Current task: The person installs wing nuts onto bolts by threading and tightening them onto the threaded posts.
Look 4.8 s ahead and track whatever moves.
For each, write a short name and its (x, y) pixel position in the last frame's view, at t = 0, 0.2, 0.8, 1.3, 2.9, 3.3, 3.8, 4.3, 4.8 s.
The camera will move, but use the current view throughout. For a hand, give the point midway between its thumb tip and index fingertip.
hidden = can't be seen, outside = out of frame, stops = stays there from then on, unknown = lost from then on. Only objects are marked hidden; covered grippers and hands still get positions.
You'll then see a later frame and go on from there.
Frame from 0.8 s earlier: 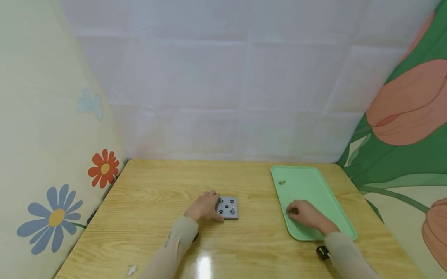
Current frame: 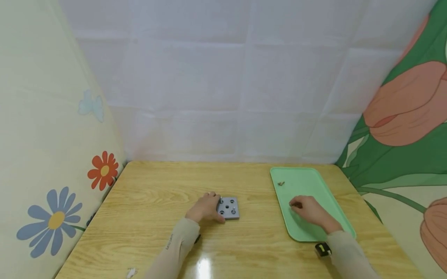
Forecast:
small metal wing nut: (291, 206) (286, 203) (266, 199) (255, 201) (235, 207) stops
right hand: (293, 208) (289, 206) (269, 202) (258, 205) (236, 210) unknown

